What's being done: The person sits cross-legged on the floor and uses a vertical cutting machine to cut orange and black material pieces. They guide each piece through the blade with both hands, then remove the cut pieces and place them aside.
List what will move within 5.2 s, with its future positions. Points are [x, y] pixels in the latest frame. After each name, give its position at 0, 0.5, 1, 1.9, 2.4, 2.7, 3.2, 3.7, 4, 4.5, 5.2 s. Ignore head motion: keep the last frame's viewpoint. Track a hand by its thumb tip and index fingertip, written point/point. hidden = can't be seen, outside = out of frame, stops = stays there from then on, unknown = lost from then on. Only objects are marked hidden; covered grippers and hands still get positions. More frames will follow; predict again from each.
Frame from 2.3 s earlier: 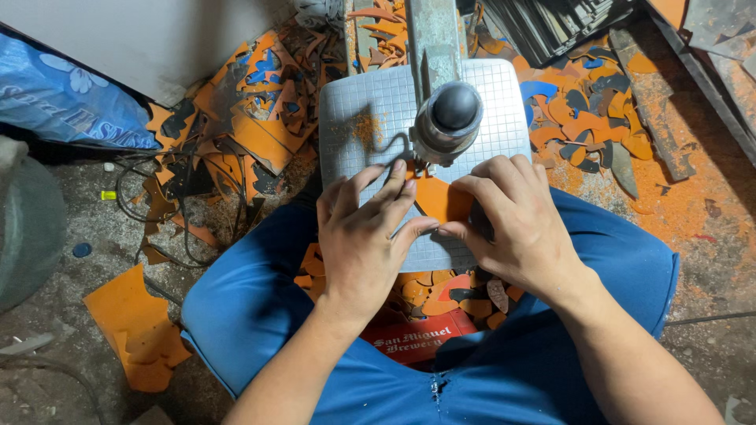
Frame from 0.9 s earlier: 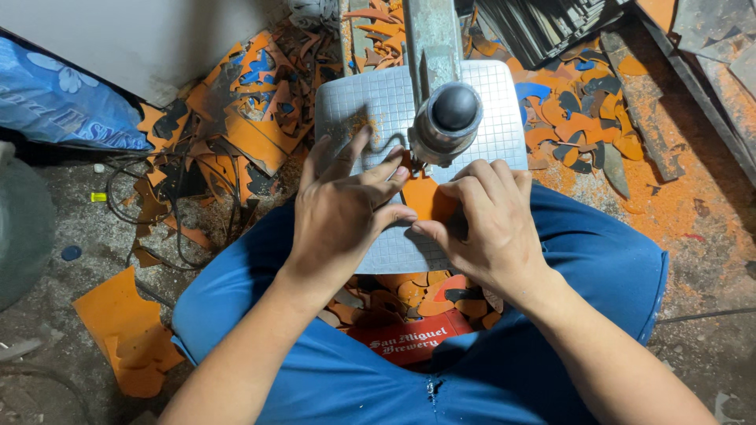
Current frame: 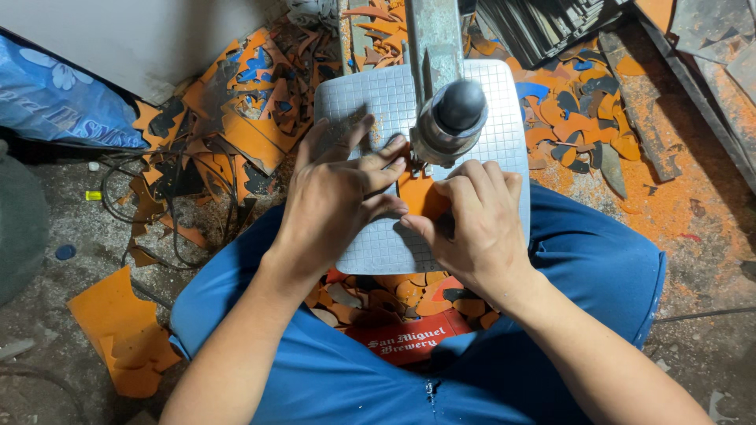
curved orange plastic piece: [421, 195] [421, 192] [416, 190] [415, 184] [413, 180] [411, 177] [408, 173] [407, 169] [405, 166] [411, 164] [402, 160]
left hand: [400, 207]/[400, 167] [400, 205]/[407, 159] [412, 204]/[399, 161] [408, 198]/[404, 152] [401, 192]/[408, 150] [403, 189]/[403, 156] [401, 182]/[405, 147] [400, 176]/[404, 141] [397, 173]/[401, 138] [408, 197]/[400, 160] [405, 196]/[399, 155]
right hand: [407, 222]/[438, 195] [401, 220]/[439, 191] [437, 217]/[446, 180] [423, 216]/[440, 156] [421, 213]/[442, 159] [421, 210]/[450, 163] [416, 204]/[432, 148] [409, 201]/[434, 150] [409, 196]/[434, 147] [416, 195]/[437, 146] [474, 179]/[470, 178]

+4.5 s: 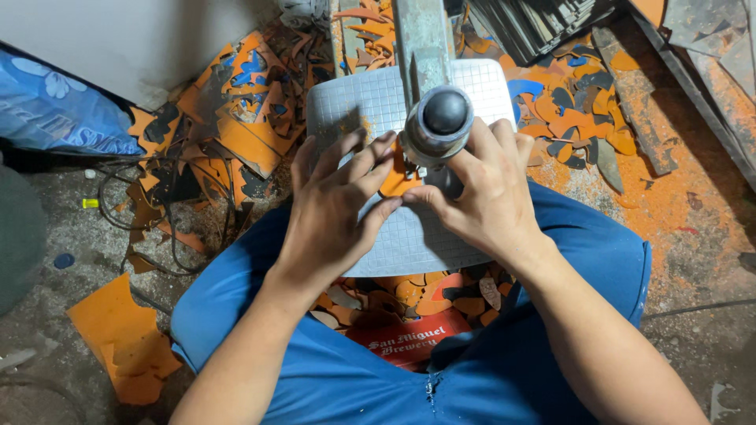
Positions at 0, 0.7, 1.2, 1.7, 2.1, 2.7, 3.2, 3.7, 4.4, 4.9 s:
curved orange plastic piece: [399, 168] [391, 164] [390, 161] [390, 158] [390, 155] [391, 151] [391, 148] [395, 129] [462, 77] hidden
left hand: [397, 200]/[388, 163] [395, 199]/[388, 158] [394, 191]/[387, 143] [391, 189]/[387, 143] [391, 186]/[387, 145] [387, 181]/[386, 145] [387, 179]/[383, 157] [380, 152]/[386, 130] [321, 128]/[322, 105] [430, 362]/[428, 346]
right hand: [406, 198]/[424, 148] [463, 180]/[458, 179] [463, 181]/[461, 181] [463, 180]/[460, 180] [466, 180]/[455, 175] [466, 176]/[444, 165] [463, 176]/[445, 165] [463, 172]/[455, 160] [460, 140]/[481, 81] [621, 147]/[592, 134]

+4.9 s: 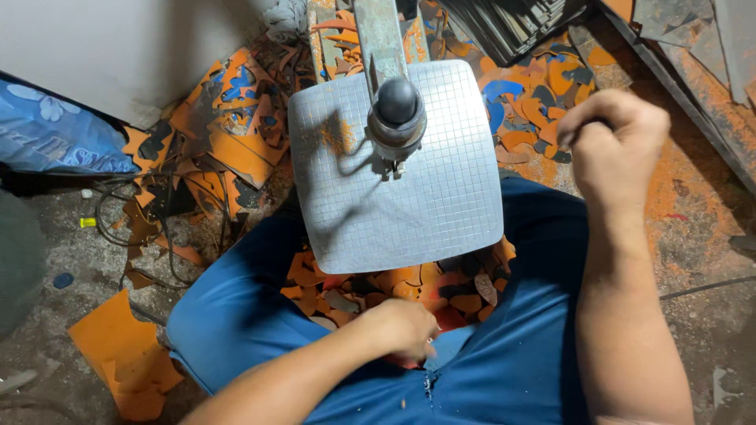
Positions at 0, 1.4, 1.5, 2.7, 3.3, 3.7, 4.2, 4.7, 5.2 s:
curved orange plastic piece: hidden hidden [453, 333] [440, 213] [426, 221] [415, 224] [409, 219] [408, 205] [408, 204]
left hand: [425, 357]/[424, 342] [436, 320]/[428, 311] [440, 324]/[428, 315] [436, 272]/[417, 235] [367, 243]/[385, 223] [384, 236]/[376, 222] [393, 230]/[367, 203] [407, 233]/[370, 196] [408, 233]/[374, 193]
right hand: [593, 135]/[564, 124] [496, 177]/[480, 183] [502, 179]/[484, 183] [464, 215]/[464, 232] [441, 245]/[433, 205] [423, 255]/[428, 204] [428, 253]/[422, 204] [427, 237]/[420, 191] [426, 236]/[422, 190]

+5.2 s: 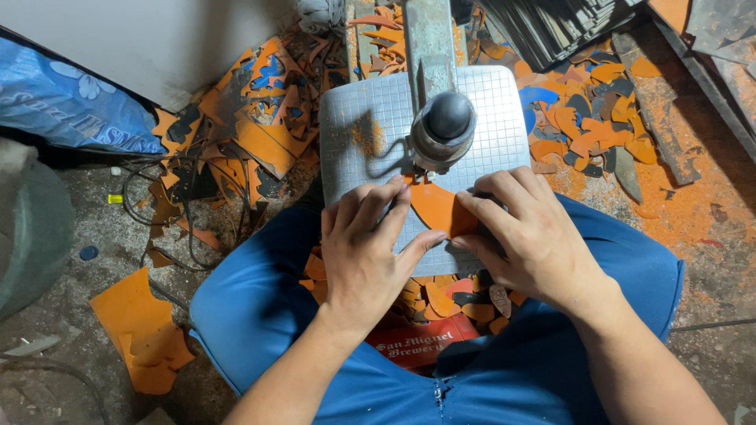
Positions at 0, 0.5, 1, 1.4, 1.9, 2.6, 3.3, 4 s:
curved orange plastic piece: [442, 209] [444, 208] [444, 208] [442, 206] [440, 205] [432, 201] [423, 195] [418, 190]
left hand: [440, 239]/[407, 196] [441, 237]/[409, 197] [439, 235]/[410, 193] [437, 235]/[409, 185] [433, 232]/[411, 185] [421, 222]/[406, 165] [409, 216]/[408, 159] [402, 207]/[395, 173]
right hand: [458, 244]/[459, 196] [458, 240]/[462, 199] [456, 240]/[462, 198] [455, 238]/[462, 198] [448, 236]/[463, 200] [428, 234]/[453, 201] [413, 229]/[443, 207] [404, 225]/[437, 206]

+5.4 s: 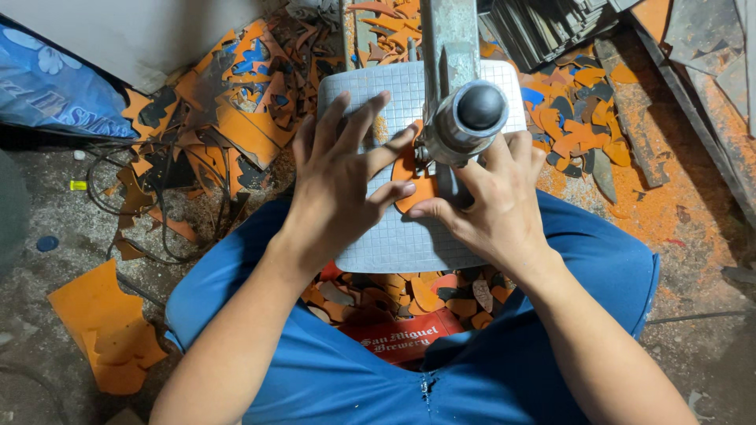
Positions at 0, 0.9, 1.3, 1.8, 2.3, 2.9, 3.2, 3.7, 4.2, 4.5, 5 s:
curved orange plastic piece: [412, 175] [408, 163] [406, 159] [404, 157] [410, 156] [410, 151] [411, 149] [412, 143] [414, 138] [413, 136] [416, 122]
left hand: [411, 190]/[412, 130] [408, 182]/[406, 134] [410, 179]/[410, 130] [407, 175]/[402, 137] [410, 194]/[404, 155] [416, 188]/[406, 153] [418, 183]/[407, 147] [418, 182]/[406, 144] [419, 179]/[405, 141] [418, 177]/[402, 140] [394, 157]/[389, 119]
right hand: [410, 213]/[439, 158] [401, 199]/[434, 139] [400, 197]/[436, 147] [397, 194]/[433, 142] [414, 201]/[460, 167] [419, 209]/[467, 170] [422, 206]/[471, 177] [421, 202]/[447, 137] [421, 199]/[447, 136] [421, 198]/[444, 136] [431, 199]/[472, 126]

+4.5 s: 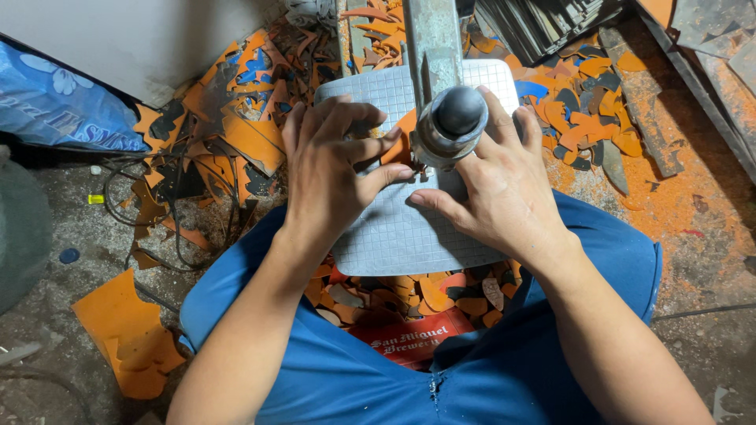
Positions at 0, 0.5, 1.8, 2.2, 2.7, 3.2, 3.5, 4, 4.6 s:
curved orange plastic piece: hidden hidden hidden [484, 340] [467, 222] [456, 219] [446, 225] [434, 214] [431, 211]
left hand: [410, 178]/[393, 143] [385, 160]/[377, 124] [427, 289]/[427, 282] [452, 341]/[449, 333] [401, 237]/[409, 225] [444, 262]/[440, 227] [407, 241]/[415, 218] [421, 239]/[404, 203] [429, 237]/[404, 201]
right hand: [413, 199]/[433, 136] [424, 200]/[462, 125] [491, 259]/[507, 253] [498, 254]/[497, 242] [482, 226]/[472, 199] [486, 219]/[495, 186] [467, 252]/[462, 211] [461, 243]/[459, 212] [456, 241]/[456, 212]

